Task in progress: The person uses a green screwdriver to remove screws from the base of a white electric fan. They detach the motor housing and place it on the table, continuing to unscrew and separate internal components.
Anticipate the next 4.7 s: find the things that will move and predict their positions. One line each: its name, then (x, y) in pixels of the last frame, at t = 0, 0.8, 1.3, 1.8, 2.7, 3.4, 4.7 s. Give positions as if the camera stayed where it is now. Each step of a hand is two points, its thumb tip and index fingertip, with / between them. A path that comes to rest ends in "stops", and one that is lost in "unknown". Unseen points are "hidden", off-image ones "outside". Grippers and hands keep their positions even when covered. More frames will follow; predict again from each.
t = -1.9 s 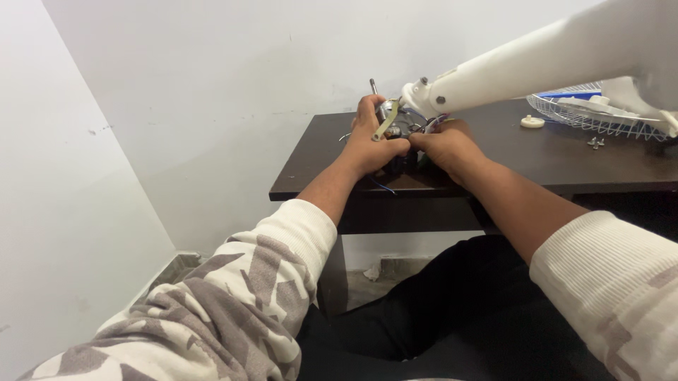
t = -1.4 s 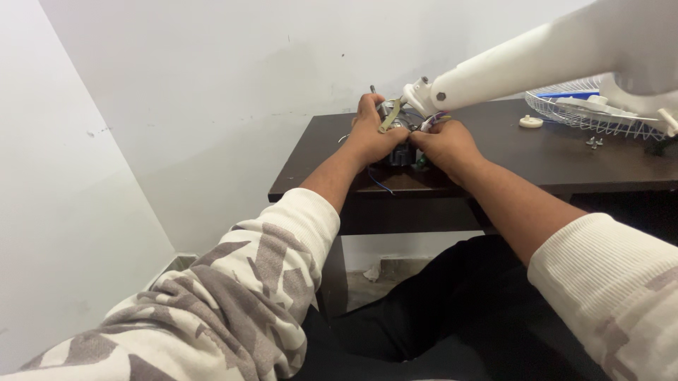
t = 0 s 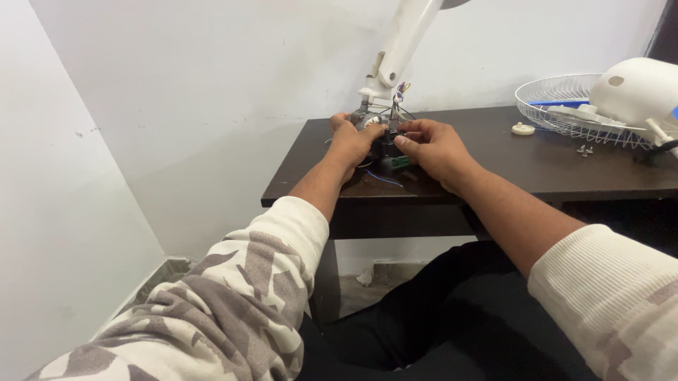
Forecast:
black plastic motor housing: (389, 144) (391, 146) (398, 149) (404, 151) (413, 148) (415, 150) (390, 157)
right hand: (397, 142)/(399, 131) (404, 141)/(401, 132) (411, 137)/(405, 134) (414, 134)/(411, 134) (436, 132)/(425, 130) (432, 137)/(422, 135) (515, 132)/(523, 139)

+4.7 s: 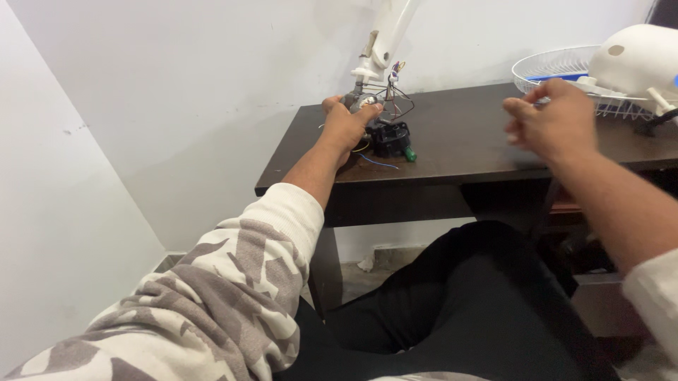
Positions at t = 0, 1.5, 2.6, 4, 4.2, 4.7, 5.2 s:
small metal screw: hidden (595, 129) (599, 129) (577, 126) (577, 124) (573, 124) hidden
right hand: (514, 105)/(523, 113) (597, 129)/(606, 122) (610, 139)/(604, 139) (592, 134)/(589, 133) (592, 133)/(590, 130) (584, 136)/(579, 133) (582, 136)/(575, 131)

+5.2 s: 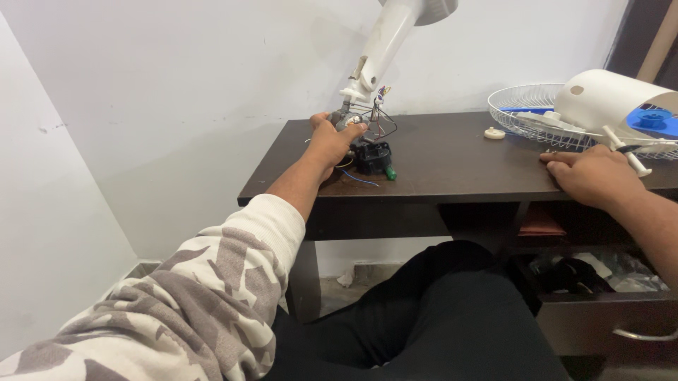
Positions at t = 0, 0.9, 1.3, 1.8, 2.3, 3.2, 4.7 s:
white electric fan with exposed motor: (368, 78) (360, 81) (347, 75) (354, 77) stops
black plastic motor housing: (372, 158) (372, 158) (372, 158) (378, 156) (428, 146) (421, 152) (421, 152)
left hand: (365, 126)/(328, 115) (354, 128)/(320, 118) (351, 123)/(316, 121) (360, 122)/(327, 122) stops
right hand: (555, 166)/(549, 160) (547, 161)/(542, 156) (558, 157)/(559, 152) (380, 172)/(400, 141) (419, 155)/(443, 151) (426, 113)/(441, 80) (424, 87)/(422, 75)

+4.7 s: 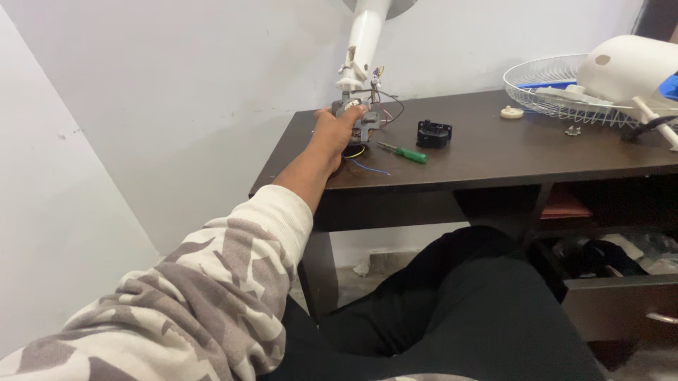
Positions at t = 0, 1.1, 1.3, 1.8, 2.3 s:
black plastic motor housing: (433, 134) (464, 113) (468, 110) (486, 115) (486, 115)
green screwdriver: (405, 152) (405, 152) (405, 152) (398, 151) (424, 106)
left hand: (364, 108)/(331, 109) (360, 109)/(336, 112) (358, 110)/(335, 113) (356, 111)/(350, 114) (357, 109)/(343, 110)
right hand: (433, 64)/(431, 52) (444, 132)/(446, 113) (441, 132)/(447, 121) (407, 149)/(416, 146) (425, 112)/(434, 114)

